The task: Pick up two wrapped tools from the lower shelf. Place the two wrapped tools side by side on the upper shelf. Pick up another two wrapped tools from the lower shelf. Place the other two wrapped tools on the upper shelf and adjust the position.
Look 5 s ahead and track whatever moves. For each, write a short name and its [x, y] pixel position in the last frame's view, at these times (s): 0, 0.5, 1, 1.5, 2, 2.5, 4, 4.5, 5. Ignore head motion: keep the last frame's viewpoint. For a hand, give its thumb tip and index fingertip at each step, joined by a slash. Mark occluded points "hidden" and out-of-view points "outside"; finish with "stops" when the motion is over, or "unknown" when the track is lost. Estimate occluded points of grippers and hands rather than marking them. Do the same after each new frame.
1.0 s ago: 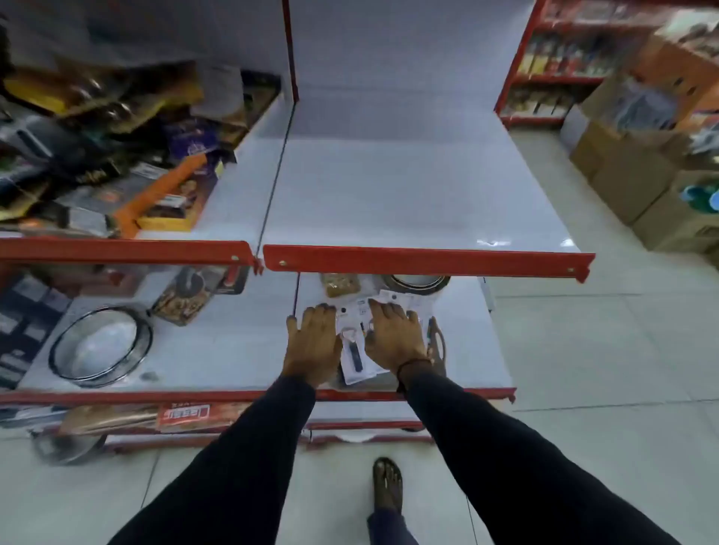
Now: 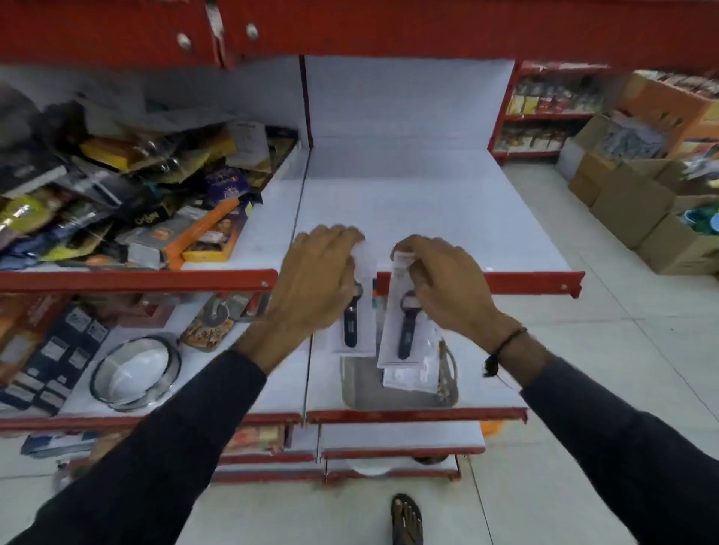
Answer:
packaged dark-handled bottle opener: [351, 312] [347, 246] [346, 247] [346, 248] [346, 248] [346, 248] [363, 213] [396, 178] [396, 178]
packaged dark-handled bottle opener: [408, 316] [393, 242] [389, 245] [389, 245] [389, 245] [389, 245] [390, 244] [389, 247] [391, 255]
packaged white-handled bottle opener: [398, 373] [398, 373] [398, 373] [399, 353] [394, 373] [417, 304] [432, 254] [427, 248] [428, 245]
packaged white-handled bottle opener: [427, 369] [427, 369] [427, 369] [422, 358] [419, 373] [468, 311] hidden [478, 256] [476, 245]
left hand: [341, 258]/[355, 239] [337, 203]/[347, 198] [359, 225]/[357, 207] [398, 342]/[400, 320] [396, 345]/[401, 332] [417, 264]/[421, 249] [355, 267]/[355, 229] [394, 266]/[387, 238] [436, 254]/[426, 228]
right hand: [420, 268]/[400, 256] [394, 199]/[382, 194] [401, 220]/[393, 201] [425, 335]/[425, 309] [431, 336]/[426, 324] [486, 264]/[471, 256] [397, 261]/[386, 230] [432, 266]/[418, 235] [480, 256]/[462, 222]

